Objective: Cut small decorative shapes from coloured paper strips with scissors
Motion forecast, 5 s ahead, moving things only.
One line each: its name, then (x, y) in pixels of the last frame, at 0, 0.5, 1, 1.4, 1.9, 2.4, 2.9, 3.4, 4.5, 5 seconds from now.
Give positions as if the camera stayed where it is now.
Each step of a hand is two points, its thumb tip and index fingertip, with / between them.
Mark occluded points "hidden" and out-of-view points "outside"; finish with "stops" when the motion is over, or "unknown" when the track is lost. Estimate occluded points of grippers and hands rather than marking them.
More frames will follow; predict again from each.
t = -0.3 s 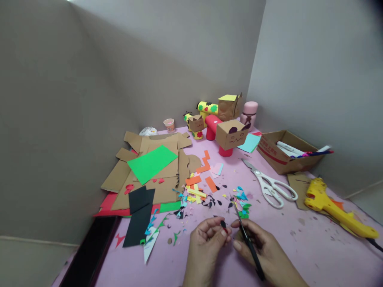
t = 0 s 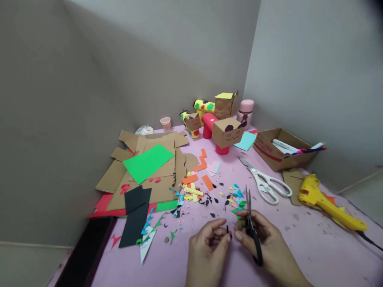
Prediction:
black-handled scissors: (250, 226) (252, 227) (252, 222) (251, 220) (252, 219) (250, 221) (251, 222) (259, 217) (266, 216) (267, 217)
small black paper piece: (227, 230) (235, 236) (233, 233) (235, 233) (236, 232) (236, 235) (225, 224) hidden hidden hidden
left hand: (227, 236)/(227, 223) (236, 241)/(232, 227) (236, 235)/(229, 224) (235, 235)/(230, 226) (236, 232)/(236, 240) (237, 234)/(235, 247) (224, 228)/(226, 239) (213, 213)/(217, 218) (209, 216)/(214, 220) (200, 209)/(206, 208)
right hand: (233, 233)/(235, 218) (234, 233)/(236, 220) (235, 228)/(237, 217) (234, 226)/(237, 214) (235, 223)/(238, 213) (233, 229)/(237, 217) (234, 230)/(237, 217) (241, 223)/(244, 210) (247, 218)/(249, 207) (248, 219)/(249, 209)

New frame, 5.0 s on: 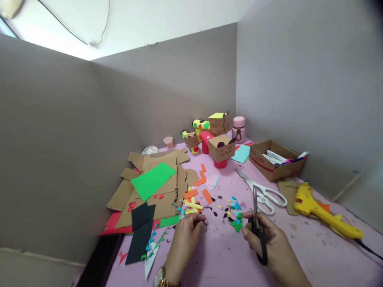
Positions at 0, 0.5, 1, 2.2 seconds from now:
black-handled scissors: (257, 226) (256, 226) (248, 229) (250, 228)
left hand: (201, 222)/(206, 222) (198, 221)/(203, 223) (226, 236)/(228, 238) (207, 202)/(211, 199)
right hand: (239, 228)/(243, 219) (238, 229)/(241, 219) (230, 236)/(233, 225) (232, 233)/(236, 222)

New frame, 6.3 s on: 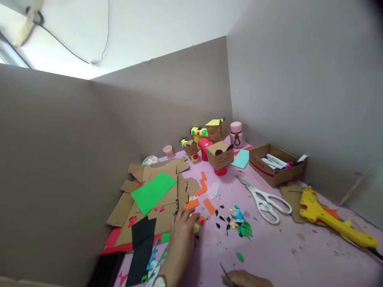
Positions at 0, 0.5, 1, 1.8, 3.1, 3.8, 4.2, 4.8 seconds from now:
black-handled scissors: hidden hidden (255, 245) (288, 218) (257, 240) (260, 234) (258, 237) (252, 247)
yellow paper strip: hidden (195, 225) (242, 254) (259, 228) (235, 250) (244, 257) (246, 273) (231, 262)
left hand: (193, 226)/(204, 218) (188, 223)/(192, 223) (236, 254)/(242, 270) (228, 230)/(228, 218) (236, 250)/(243, 261) (247, 265)/(257, 279) (242, 259)/(250, 272) (234, 254)/(241, 263)

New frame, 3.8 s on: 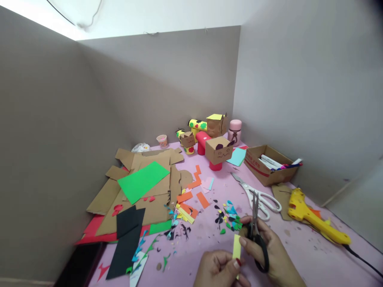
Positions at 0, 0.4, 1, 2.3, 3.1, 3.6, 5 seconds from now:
black-handled scissors: (255, 230) (254, 232) (246, 242) (246, 249) (254, 241) (254, 240) hidden
yellow paper strip: (237, 250) (240, 267) (225, 256) (228, 254) (241, 275) (240, 276) (219, 252)
left hand: (241, 259)/(247, 271) (236, 253)/(242, 265) (230, 248)/(234, 257) (230, 248)/(228, 256) (246, 262)/(238, 274) (248, 268)/(242, 277) (221, 244)/(217, 254)
right hand: (238, 236)/(240, 223) (240, 241)/(239, 227) (231, 255)/(230, 235) (230, 271)/(231, 248) (235, 248)/(239, 233) (234, 249)/(239, 233) unknown

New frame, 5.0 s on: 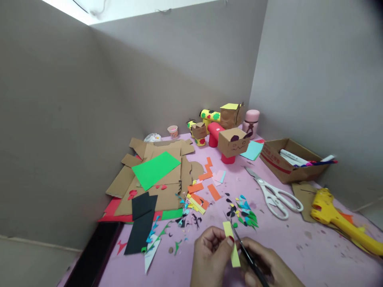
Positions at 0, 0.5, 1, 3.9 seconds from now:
yellow paper strip: (232, 244) (235, 247) (234, 245) (214, 228)
left hand: (234, 237)/(229, 246) (237, 240)/(232, 249) (237, 238)/(232, 247) (226, 229)/(229, 240)

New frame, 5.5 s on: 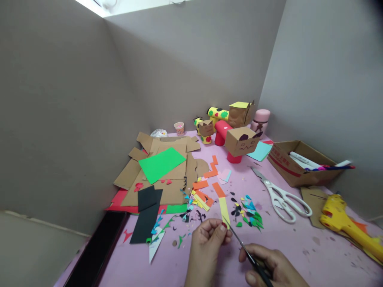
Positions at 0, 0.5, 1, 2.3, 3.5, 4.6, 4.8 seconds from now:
yellow paper strip: (224, 212) (225, 213) (220, 224) (213, 214) (235, 225) (232, 223) (229, 222)
left hand: (228, 224)/(226, 230) (224, 221)/(224, 228) (217, 216)/(217, 223) (213, 215)/(208, 216) (242, 234)/(236, 245) (235, 229)/(230, 240) (231, 226)/(227, 236)

